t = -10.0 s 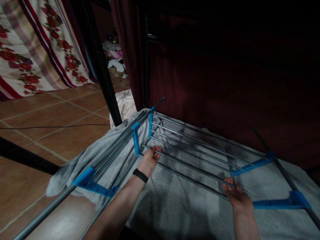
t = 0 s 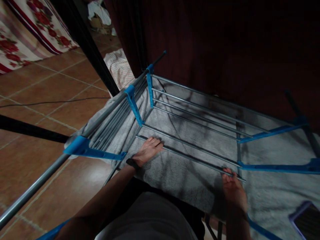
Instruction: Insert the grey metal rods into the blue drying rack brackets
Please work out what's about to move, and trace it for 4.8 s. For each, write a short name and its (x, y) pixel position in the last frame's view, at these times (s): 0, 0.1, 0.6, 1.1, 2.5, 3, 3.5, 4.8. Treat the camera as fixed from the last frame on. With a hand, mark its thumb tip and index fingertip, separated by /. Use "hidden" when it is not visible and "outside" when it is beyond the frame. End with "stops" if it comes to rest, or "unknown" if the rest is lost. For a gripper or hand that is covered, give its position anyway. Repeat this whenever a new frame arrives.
grey metal rod: (190, 157) (190, 158) (189, 157) (183, 153) (177, 147) (180, 147) (179, 141) (196, 150)
left hand: (161, 149)/(162, 147) (160, 149)/(162, 147) (158, 149)/(163, 146) (162, 146)/(161, 144) (154, 144)/(159, 144) unknown

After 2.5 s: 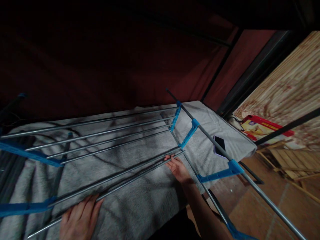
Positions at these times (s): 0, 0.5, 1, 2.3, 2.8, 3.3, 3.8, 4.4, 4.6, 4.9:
grey metal rod: (125, 185) (126, 183) (121, 177) (142, 171) (134, 172) (123, 177) (124, 172) (123, 166) stops
right hand: (172, 157)/(172, 156) (171, 159)/(170, 158) (172, 155)/(173, 154) (176, 154)/(175, 154) (172, 155)/(173, 154) (167, 151)/(169, 153) (167, 142)/(167, 141) (168, 137)/(169, 136) stops

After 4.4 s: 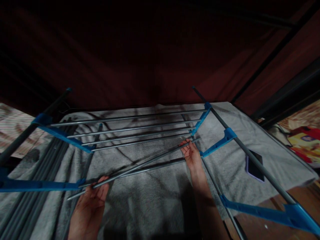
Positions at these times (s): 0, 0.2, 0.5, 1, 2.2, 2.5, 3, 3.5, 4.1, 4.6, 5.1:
grey metal rod: (140, 165) (140, 165) (140, 164) (140, 166) (142, 161) (145, 161) (151, 161) (151, 162) (144, 164) (127, 170) (116, 178)
left hand: (92, 183)/(96, 184) (93, 182)/(96, 182) (93, 184)/(98, 182) (95, 183)/(98, 182) (95, 175)/(95, 177) (96, 172)/(96, 176) (97, 171)/(97, 174) (96, 173)/(96, 176) (82, 174)/(94, 171) (51, 185)/(15, 182) outside
right hand: (189, 142)/(190, 141) (189, 142)/(190, 141) (190, 142)/(190, 142) (190, 142)/(190, 143) (192, 145)/(193, 145) (193, 146)/(193, 147) (192, 149)/(193, 148) (193, 149)/(194, 150) (193, 152)/(193, 150) stops

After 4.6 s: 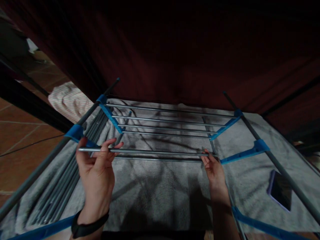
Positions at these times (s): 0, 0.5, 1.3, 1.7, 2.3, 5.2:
grey metal rod: (153, 153) (145, 156) (162, 158) (166, 158) (170, 157) (172, 157)
left hand: (109, 145)/(89, 137) (71, 157)/(67, 146) (106, 166)/(104, 167) (109, 169)/(108, 169) (113, 170)/(112, 168) (113, 168)/(116, 168)
right hand: (208, 154)/(210, 152) (210, 155)/(213, 153) (215, 146)/(223, 144) (217, 143)/(225, 140) (218, 144)/(228, 140) unknown

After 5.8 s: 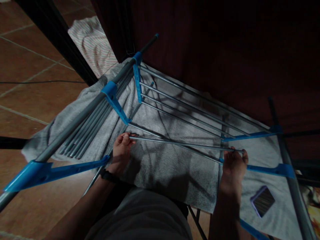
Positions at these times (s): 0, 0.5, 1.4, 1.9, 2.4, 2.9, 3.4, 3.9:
grey metal rod: (184, 144) (185, 144) (169, 147) (173, 155) (171, 154) (171, 153) (173, 153) (174, 153)
left hand: (129, 133)/(129, 135) (129, 132)/(129, 135) (114, 132)/(111, 131) (125, 134)/(123, 132) (128, 134)/(124, 133) (129, 133)/(125, 132) stops
right hand: (234, 151)/(245, 151) (233, 151)/(244, 151) (219, 158)/(231, 156) (216, 171)/(226, 172) (214, 171)/(223, 173) stops

